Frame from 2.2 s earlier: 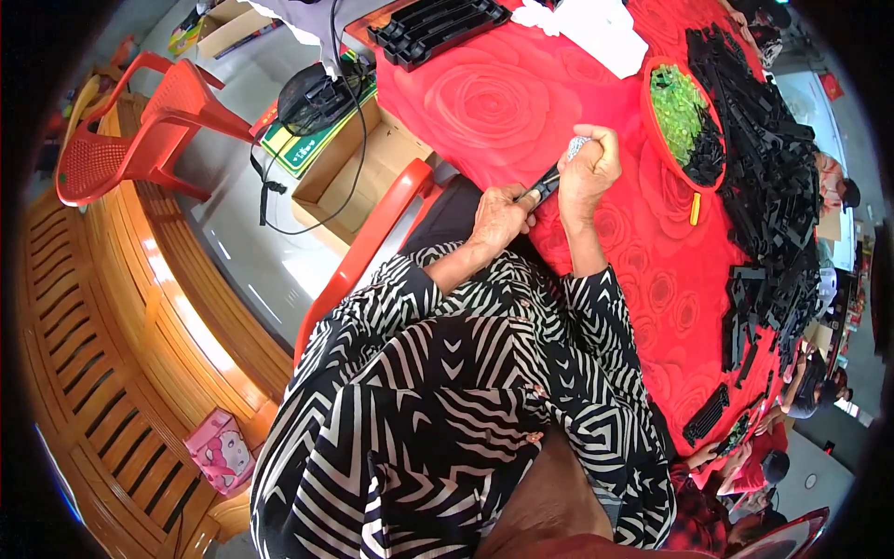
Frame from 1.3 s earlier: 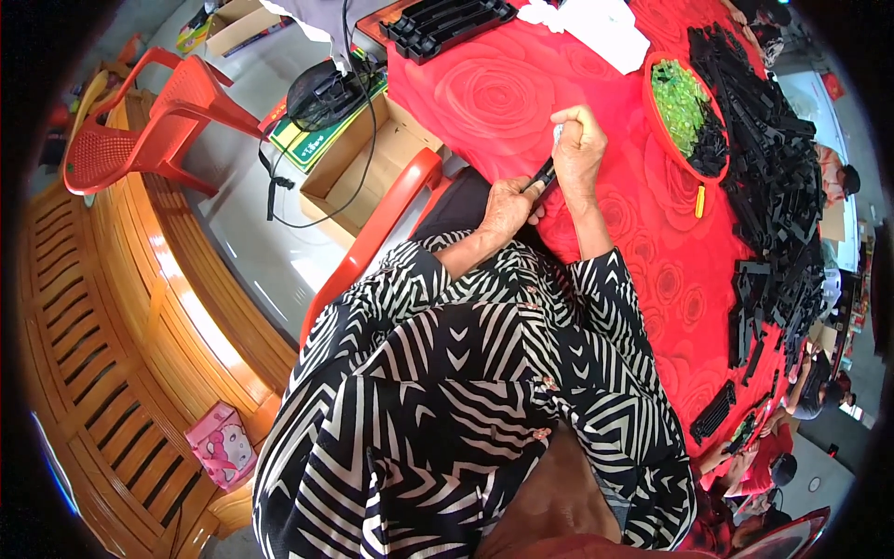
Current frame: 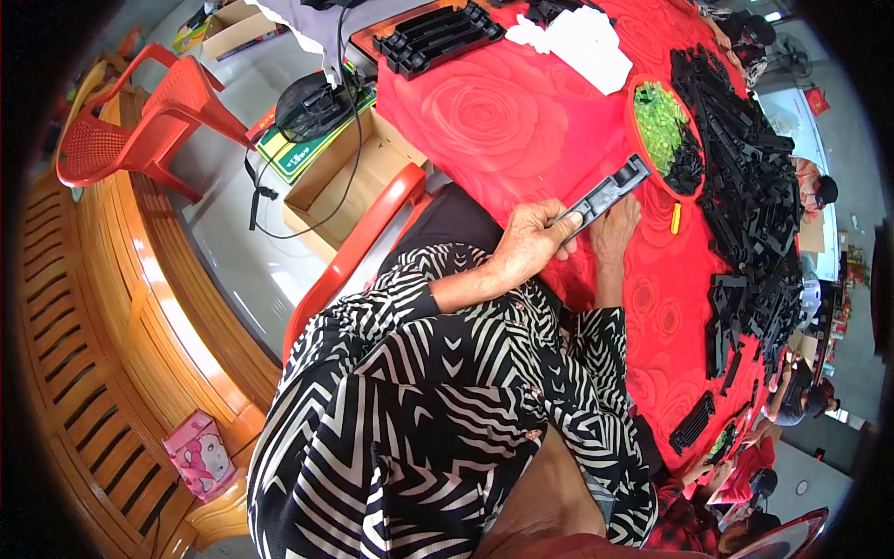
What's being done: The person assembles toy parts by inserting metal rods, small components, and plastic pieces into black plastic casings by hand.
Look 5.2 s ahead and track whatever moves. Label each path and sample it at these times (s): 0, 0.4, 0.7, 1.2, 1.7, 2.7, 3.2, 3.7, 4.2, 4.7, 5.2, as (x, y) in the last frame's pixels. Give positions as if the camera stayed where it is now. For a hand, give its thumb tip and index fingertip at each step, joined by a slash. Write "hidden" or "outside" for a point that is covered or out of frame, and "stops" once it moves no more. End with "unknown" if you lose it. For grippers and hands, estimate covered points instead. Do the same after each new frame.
long black plastic casing: (594, 203) (596, 224) (573, 240) (568, 222) (546, 165) (552, 170) (581, 186) (601, 223) (598, 229) (593, 234) (588, 238)
left hand: (579, 216)/(578, 232) (573, 230)/(560, 239) (566, 246)/(557, 236) (557, 222)/(564, 203) (551, 176)/(549, 182) (553, 172)/(554, 173) (580, 195)/(583, 193) (586, 230)/(582, 234) (583, 235)/(575, 237) (578, 245)/(569, 245) (577, 244)/(568, 247)
right hand: (602, 198)/(611, 192) (654, 216)/(661, 188) (587, 244)/(594, 214) (579, 234)/(586, 224) (565, 198)/(572, 194) (582, 198)/(590, 189) (595, 200)/(615, 178) (625, 218)/(631, 207) (622, 230)/(630, 220) (617, 235)/(624, 224) (614, 236)/(624, 228)

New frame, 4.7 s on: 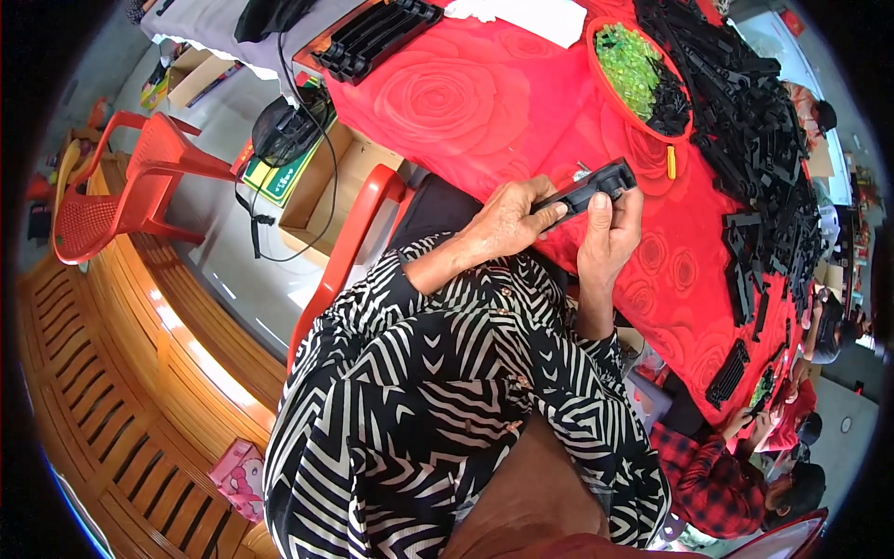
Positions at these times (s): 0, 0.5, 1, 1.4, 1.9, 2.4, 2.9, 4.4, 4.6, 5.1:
long black plastic casing: (576, 197) (572, 201) (567, 203) (564, 203) (512, 167) (511, 185) (515, 182) stops
thin metal rod: (583, 166) (583, 166) (583, 166) (583, 166) (594, 175) (611, 183) (563, 165) (529, 170) (528, 171) (534, 163)
left hand: (563, 211)/(553, 213) (562, 210)/(555, 215) (556, 212)/(556, 216) (550, 212)/(549, 215) (509, 179)/(507, 189) (506, 196)/(501, 208) (511, 193)/(504, 214) stops
right hand: (599, 193)/(607, 180) (596, 195)/(607, 184) (590, 198)/(599, 185) (584, 199)/(595, 189) (611, 189)/(614, 177) (617, 174)/(618, 168) (597, 132)/(590, 121) (560, 128)/(550, 118) (553, 126)/(540, 119) (539, 124)/(524, 115)

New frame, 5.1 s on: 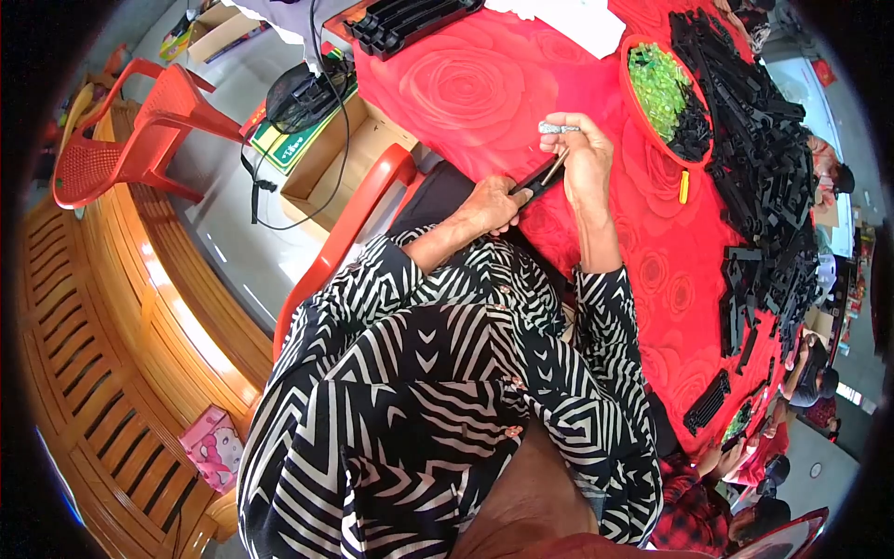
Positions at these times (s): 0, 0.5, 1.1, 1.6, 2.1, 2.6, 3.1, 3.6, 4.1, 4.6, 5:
long black plastic casing: (534, 184) (537, 184) (536, 184) (537, 182) (538, 184) (537, 184) (533, 185) (535, 184) (560, 154) (572, 151) (579, 172)
thin metal rod: (555, 166) (555, 165) (549, 171) (551, 170) (549, 172) (550, 171) (545, 173) (547, 172) (631, 223) (606, 230) (581, 234)
left hand: (530, 190)/(517, 212) (532, 190)/(518, 211) (532, 191)/(519, 211) (534, 190)/(520, 211) (534, 191)/(520, 212) (533, 191)/(519, 213) (534, 191)/(519, 213) (534, 190)/(523, 209) (556, 171)/(553, 190) (560, 174)/(563, 187) (569, 175)/(551, 208)
right hand: (565, 128)/(551, 116) (598, 119)/(588, 104) (585, 122)/(575, 111) (589, 122)/(578, 112) (589, 125)/(580, 114) (592, 121)/(580, 113) (582, 123)/(570, 114) (585, 120)/(572, 114) (701, 215)/(697, 201) (661, 203)/(655, 192) (608, 186)/(599, 178)

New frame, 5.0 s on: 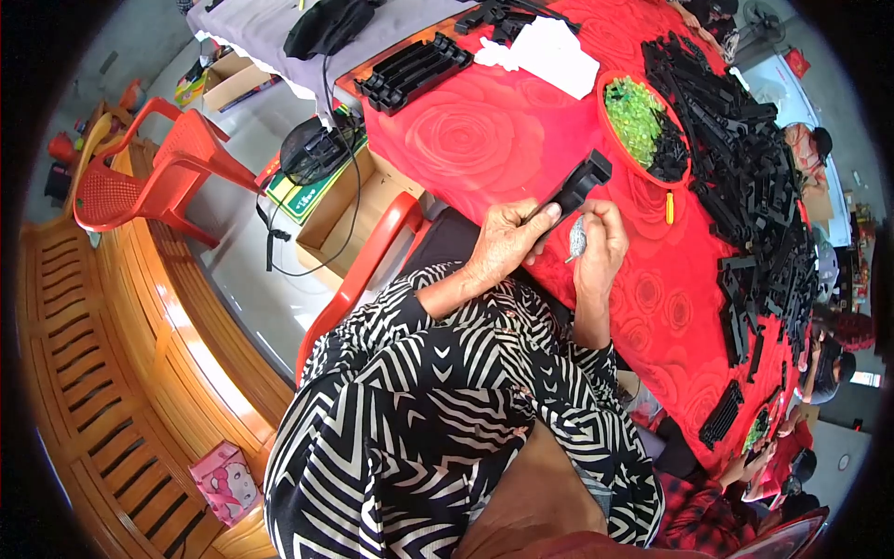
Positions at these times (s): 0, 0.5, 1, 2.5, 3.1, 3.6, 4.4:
long black plastic casing: (563, 203) (554, 209) (557, 217) (529, 194) (523, 177) (486, 152) (506, 108)
left hand: (555, 206)/(542, 238) (535, 212)/(552, 223) (539, 220)/(547, 230) (522, 202)/(527, 211) (529, 191)/(522, 199) (483, 145)/(493, 162) (506, 125)/(503, 110)
right hand: (591, 212)/(582, 206) (590, 229)/(588, 207) (574, 225)/(573, 208) (528, 224)/(537, 197) (592, 203)/(583, 185) (509, 225)/(493, 223) (521, 212)/(495, 219)

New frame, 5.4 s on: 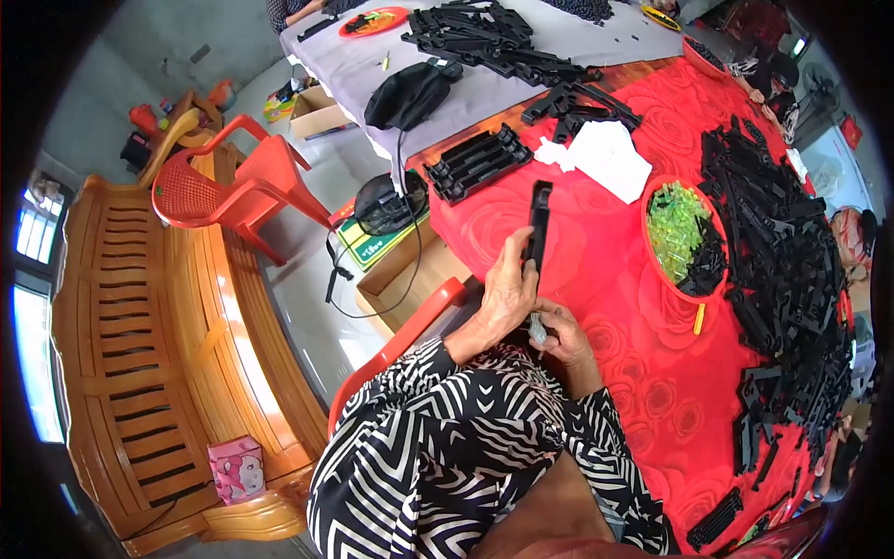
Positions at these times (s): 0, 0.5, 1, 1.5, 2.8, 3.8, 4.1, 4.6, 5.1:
long black plastic casing: (536, 245) (514, 242) (516, 237) (516, 247) (507, 208) (500, 184) stops
left hand: (530, 266)/(526, 226) (510, 254)/(515, 225) (517, 240)/(511, 219) (511, 247)/(513, 234) (483, 217)/(491, 199) (507, 199)/(500, 199) (547, 271)/(534, 272) (540, 268)/(527, 272) (539, 268)/(528, 271)
right hand: (543, 311)/(529, 307) (535, 314)/(518, 307) (539, 316)/(514, 308) (531, 319)/(510, 314) (534, 318)/(513, 312) (530, 322)/(512, 313) (629, 328)/(619, 317) (732, 319)/(738, 318) (727, 311)/(731, 308)

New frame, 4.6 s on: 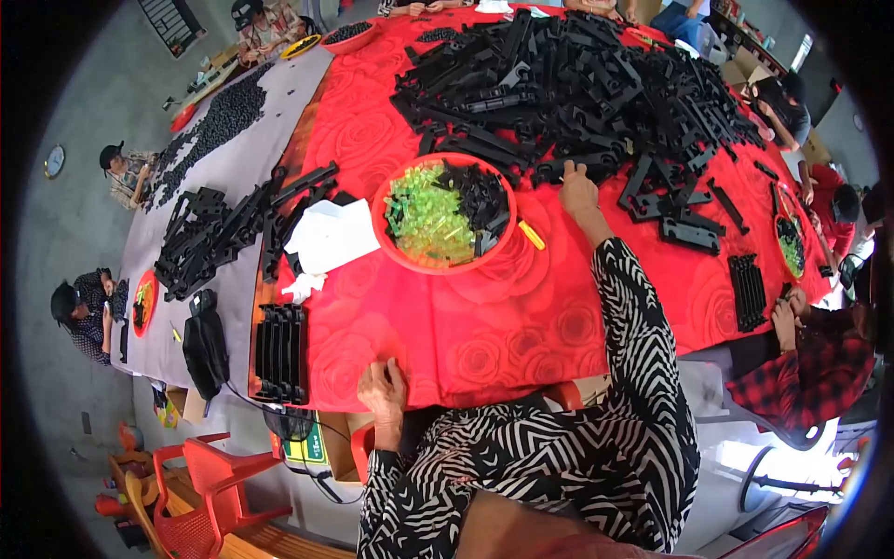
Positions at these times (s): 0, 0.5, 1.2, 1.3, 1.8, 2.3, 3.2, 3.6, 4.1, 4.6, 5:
thin metal rod: (563, 179) hidden hidden hidden (497, 375) (501, 360) hidden hidden hidden hidden hidden
long black plastic casing: hidden (568, 185) (515, 300) (479, 326) (422, 348) (415, 355) (399, 360) (402, 359) stops
left hand: (390, 359)/(386, 372) (390, 359)/(386, 370) (444, 373)/(425, 360) (462, 376)/(440, 352) (415, 379)/(405, 368) (416, 383)/(412, 373) (408, 389)/(406, 383) (409, 387)/(407, 381) (410, 386)/(408, 383) (411, 386)/(410, 383) (415, 382)/(415, 376)
right hand: (567, 182)/(570, 175) (557, 182)/(557, 175) (519, 290)/(522, 279) (483, 315)/(486, 307) (493, 309)/(474, 333) (479, 313)/(471, 326) (493, 229)/(481, 219) (476, 204)/(473, 196) (464, 200)/(465, 192) (468, 194)/(467, 186) (440, 258)/(444, 261)

